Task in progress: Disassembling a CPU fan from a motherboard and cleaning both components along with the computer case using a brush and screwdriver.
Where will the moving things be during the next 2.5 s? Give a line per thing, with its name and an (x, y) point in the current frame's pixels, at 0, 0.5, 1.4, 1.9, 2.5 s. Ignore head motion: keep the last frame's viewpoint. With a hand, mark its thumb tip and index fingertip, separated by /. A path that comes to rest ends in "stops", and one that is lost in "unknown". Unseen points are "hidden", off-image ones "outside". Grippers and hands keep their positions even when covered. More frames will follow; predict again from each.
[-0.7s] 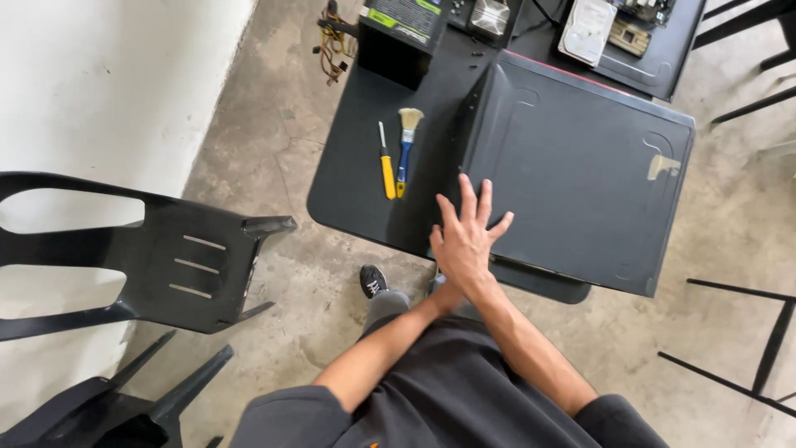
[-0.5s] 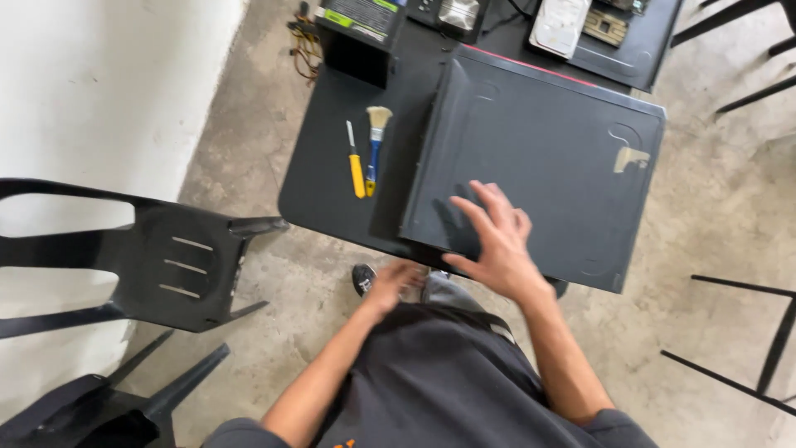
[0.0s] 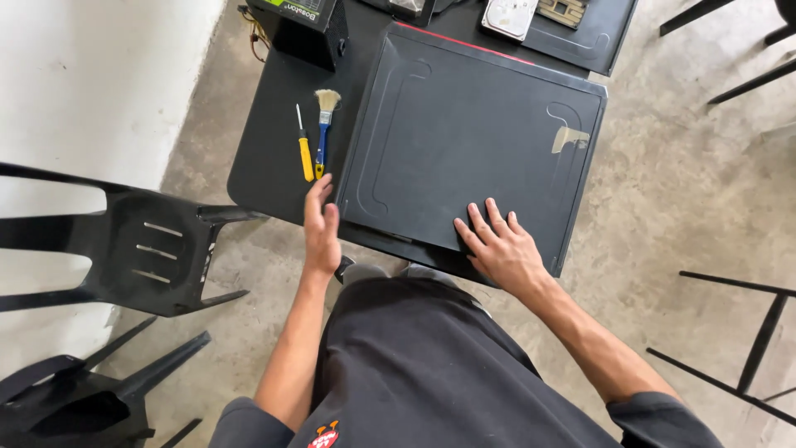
dark gray case side panel: (473, 147) (480, 138) (482, 194) (199, 215) (155, 184)
black computer case: (468, 154) (476, 153) (456, 184) (456, 150) (456, 150)
left hand: (331, 205)/(325, 179) (352, 211)/(343, 179) (356, 224)/(345, 183) (240, 212)/(249, 189) (112, 249)/(134, 244)
right hand: (470, 256)/(458, 224) (496, 221)/(483, 195) (512, 278)/(504, 257) (245, 289)/(251, 258) (220, 123)/(236, 133)

